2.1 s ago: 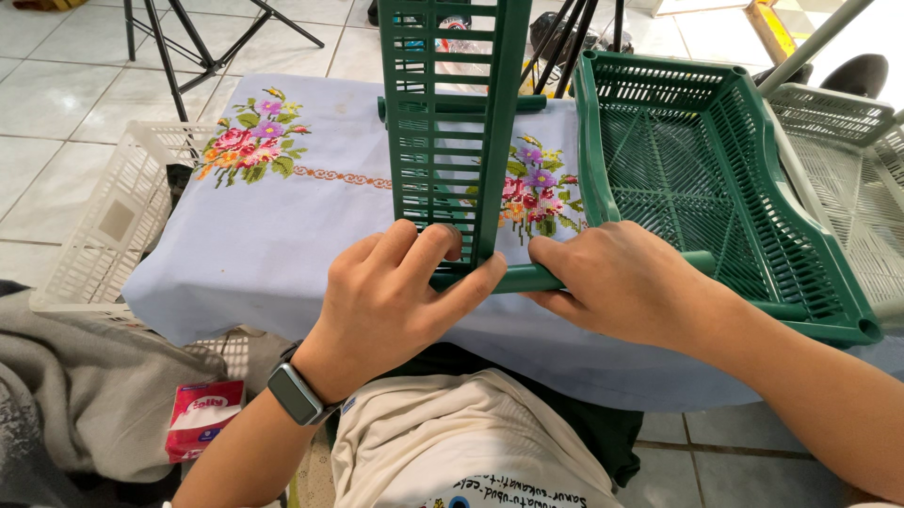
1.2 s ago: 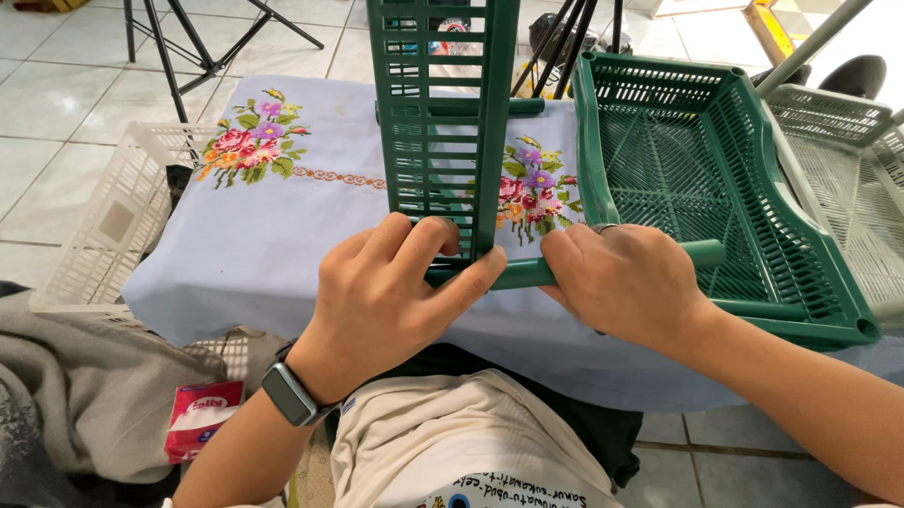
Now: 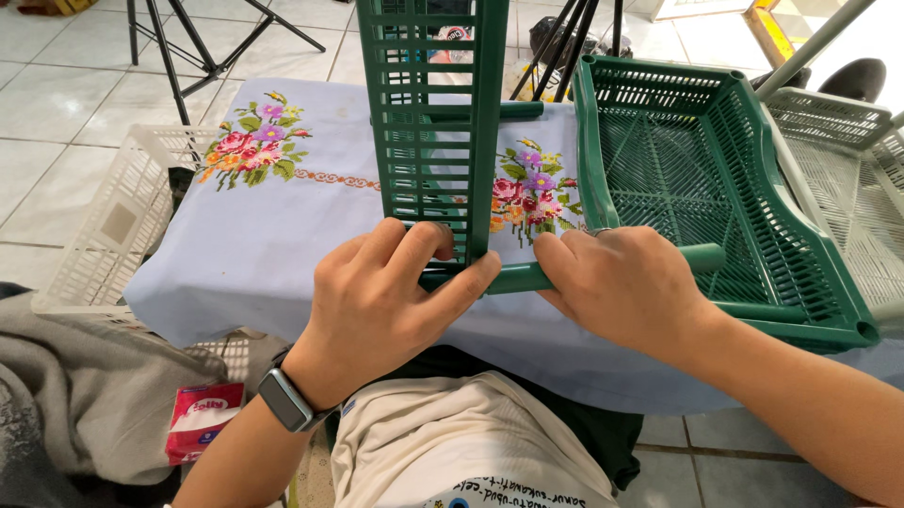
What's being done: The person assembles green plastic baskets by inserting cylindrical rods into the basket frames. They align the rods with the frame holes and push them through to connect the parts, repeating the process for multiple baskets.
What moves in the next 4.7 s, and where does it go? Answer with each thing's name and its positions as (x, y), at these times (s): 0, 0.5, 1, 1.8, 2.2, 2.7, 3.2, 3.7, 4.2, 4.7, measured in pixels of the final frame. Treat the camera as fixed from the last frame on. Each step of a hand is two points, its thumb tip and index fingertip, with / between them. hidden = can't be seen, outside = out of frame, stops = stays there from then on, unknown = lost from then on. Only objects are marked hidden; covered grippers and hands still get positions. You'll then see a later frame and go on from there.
green slotted plastic basket with legs: (431, 123) (441, 124) (444, 125) (402, 120) (377, 119) (370, 134) (366, 143) (375, 146) (375, 146) (399, 145)
green cylindrical plastic rod: (603, 270) (601, 275) (601, 279) (606, 261) (631, 259) (629, 262) (627, 262) (626, 264) (618, 267) (613, 270)
left hand: (455, 273)/(492, 257) (451, 280)/(496, 264) (451, 283)/(495, 268) (445, 277)/(469, 257) (437, 275)/(451, 256) (409, 286)/(437, 276) (398, 296)/(433, 284) (405, 304)/(431, 289) (410, 304)/(429, 287) (424, 308)/(448, 289)
right hand: (538, 287)/(568, 264) (529, 304)/(553, 278) (530, 312)/(553, 292) (547, 277)/(582, 258) (567, 269)/(610, 257) (564, 272)/(607, 262) (564, 275)/(605, 261) (563, 277)/(604, 264) (561, 280)/(595, 266) (558, 284)/(590, 269)

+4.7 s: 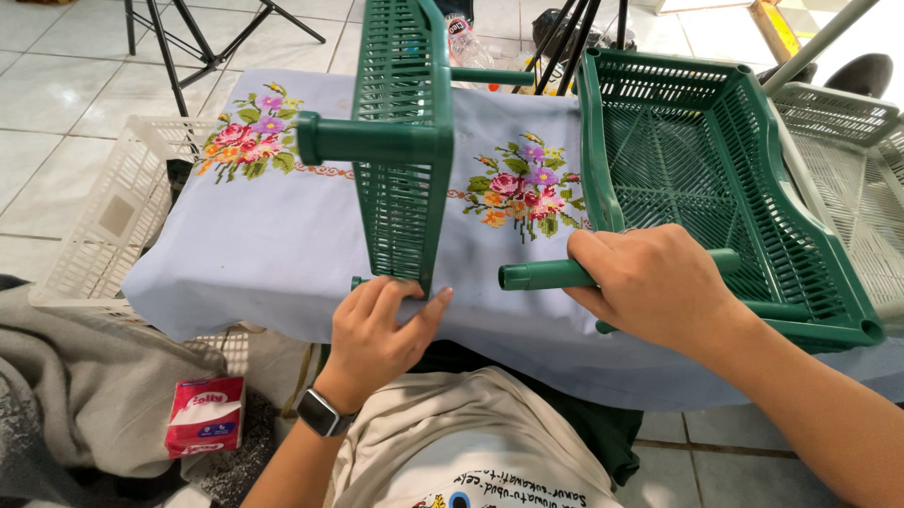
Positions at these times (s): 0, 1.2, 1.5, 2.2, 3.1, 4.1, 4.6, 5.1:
green slotted plastic basket with legs: (401, 141) (486, 147) stops
green cylindrical plastic rod: (619, 270) (591, 291) (587, 297) (578, 303) (553, 298) (534, 286) stops
left hand: (427, 307)/(450, 287) (471, 307)/(468, 277) (479, 319)/(477, 283) (488, 337)/(487, 302) (459, 318)/(450, 288) (419, 303)/(410, 278) (420, 301)/(416, 272) (421, 302)/(413, 270)
right hand: (562, 283)/(595, 268) (544, 309)/(569, 289) (541, 315)/(564, 293) (535, 323)/(557, 302) (556, 312)/(572, 288) (638, 291)/(640, 248) (635, 289)/(639, 247) (628, 290)/(633, 250)

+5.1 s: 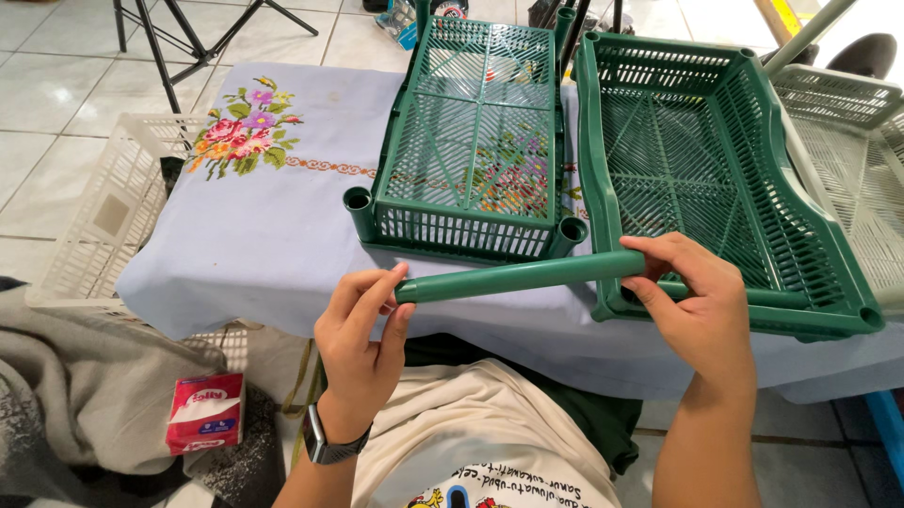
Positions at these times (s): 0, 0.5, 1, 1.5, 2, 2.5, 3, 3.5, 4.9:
green cylindrical plastic rod: (520, 277) (518, 277) (519, 276) (518, 278) (516, 279) (516, 279) (516, 279) (515, 279) (564, 269)
left hand: (411, 298)/(401, 265) (410, 300)/(400, 266) (410, 298)/(398, 264) (408, 301)/(398, 264) (409, 302)/(398, 268) (410, 303)/(402, 273) (409, 303)/(401, 272) (408, 303)/(400, 271) (445, 290)/(446, 257)
right hand: (621, 281)/(625, 239) (619, 281)/(623, 240) (619, 282)/(623, 241) (621, 282)/(622, 242) (619, 284)/(619, 243) (617, 283)/(621, 244) (619, 283)/(620, 243) (619, 282)/(621, 244) (664, 279)/(682, 239)

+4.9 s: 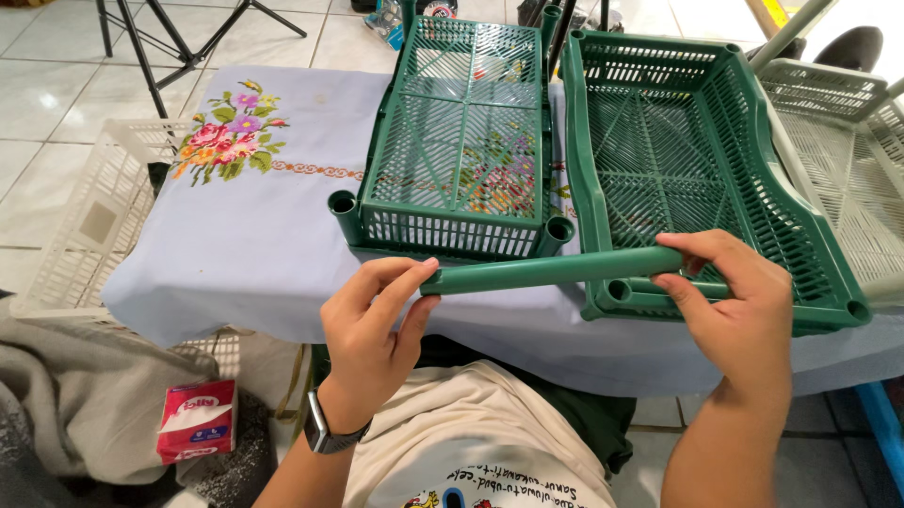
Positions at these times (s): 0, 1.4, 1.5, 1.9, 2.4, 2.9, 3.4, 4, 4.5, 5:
green cylindrical plastic rod: (551, 270) (707, 239) (710, 238) (714, 235) (718, 240) (725, 238) (722, 259) (698, 276) stops
left hand: (432, 292)/(432, 260) (585, 238)/(602, 214) (588, 236)/(607, 211) (601, 234)/(617, 213) (605, 238)/(620, 216) (615, 239)/(625, 220) (610, 253)/(608, 239) (589, 254)/(591, 255) (610, 294)/(589, 263) (611, 293)/(587, 265)
right hand: (651, 277)/(668, 237) (796, 265)/(822, 218) (799, 271)/(823, 225) (807, 263)/(823, 217) (805, 269)/(817, 231) (805, 256)/(819, 227) (791, 279)/(786, 246) (757, 292)/(759, 268) (749, 300)/(750, 265) (750, 305)/(747, 268)

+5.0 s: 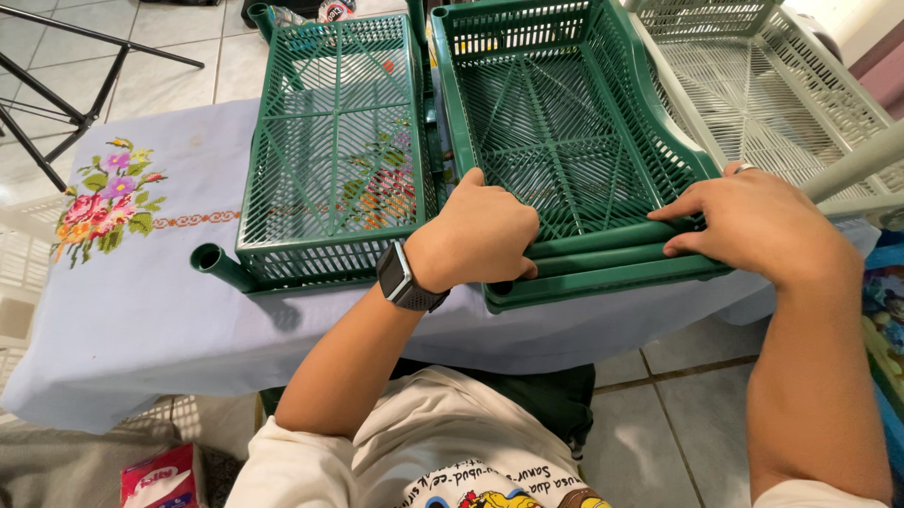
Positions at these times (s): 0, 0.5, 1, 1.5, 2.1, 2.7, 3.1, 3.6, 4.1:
green cylindrical plastic rod: (610, 238) (609, 238) (609, 239) (607, 240) (606, 240) (605, 241) (606, 239) (592, 251) (592, 251)
left hand: (527, 278)/(496, 257) (526, 280)/(493, 256) (527, 280)/(493, 256) (527, 280)/(493, 255) (527, 280)/(492, 255) (533, 277)/(496, 260) (537, 275)/(501, 262) (535, 279)/(519, 251) (504, 284)/(492, 246)
right hand: (671, 255)/(663, 218) (664, 255)/(664, 206) (669, 256)/(666, 221) (669, 256)/(664, 219) (666, 256)/(663, 219) (662, 248)/(655, 220) (662, 252)/(657, 220) (631, 243)/(623, 203) (575, 232)/(567, 192)

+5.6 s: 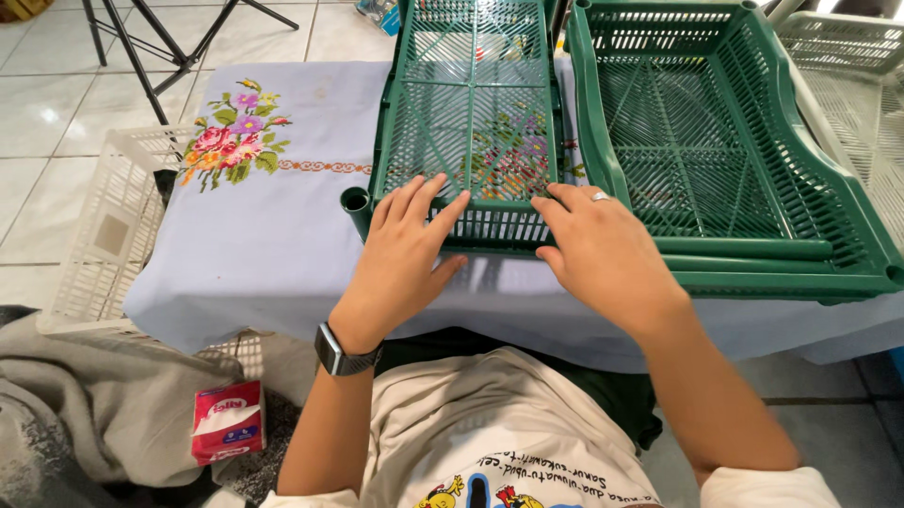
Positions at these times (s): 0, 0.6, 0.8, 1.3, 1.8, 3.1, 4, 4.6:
green slotted plastic basket with legs: (469, 120) (449, 138) (436, 147) (433, 156) (437, 158) (433, 135) (425, 138) (426, 138)
left hand: (459, 262)/(463, 193) (452, 278)/(450, 217) (440, 291)/(439, 234) (435, 298)/(429, 245) (434, 298)/(421, 248) (412, 247)/(409, 223) (430, 256)/(411, 225) (429, 256)/(412, 229)
right hand: (540, 256)/(538, 199) (510, 264)/(509, 204) (497, 269)/(499, 213) (485, 265)/(490, 224) (509, 245)/(504, 227) (530, 237)/(521, 225) (519, 239)/(507, 221) (518, 241)/(506, 222)

